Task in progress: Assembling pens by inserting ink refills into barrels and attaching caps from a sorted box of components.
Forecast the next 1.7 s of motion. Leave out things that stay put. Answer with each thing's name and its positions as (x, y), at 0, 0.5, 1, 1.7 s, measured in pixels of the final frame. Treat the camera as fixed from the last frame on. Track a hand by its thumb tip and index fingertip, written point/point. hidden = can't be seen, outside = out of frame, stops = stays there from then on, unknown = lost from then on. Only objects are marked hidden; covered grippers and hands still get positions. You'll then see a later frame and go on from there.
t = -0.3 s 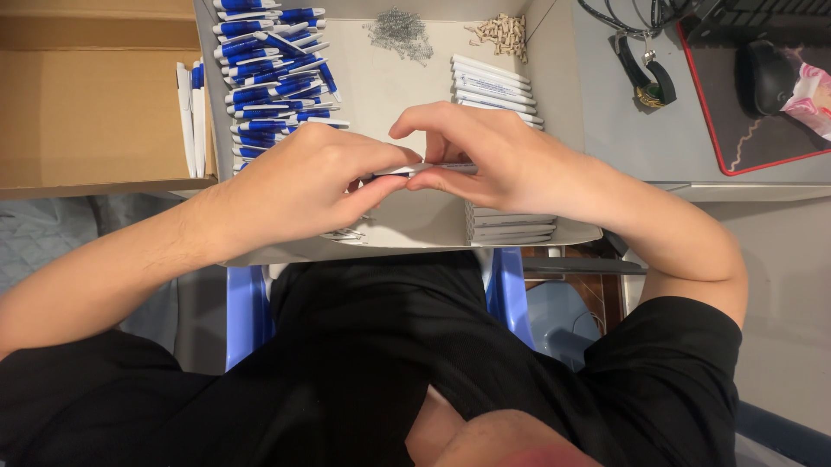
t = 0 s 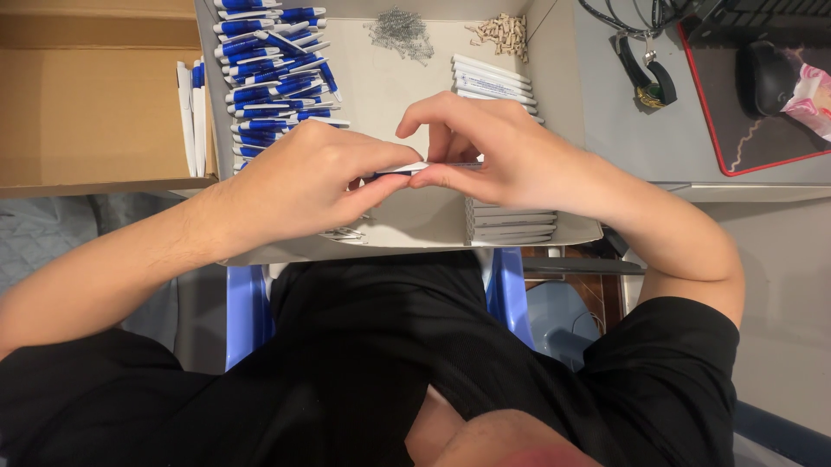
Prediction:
left hand: (405, 178)/(413, 178) (376, 169)/(383, 164) (376, 174)/(394, 163) (359, 183)/(377, 156)
right hand: (415, 183)/(405, 139) (457, 186)/(434, 143) (486, 159)/(469, 156) (489, 149)/(476, 159)

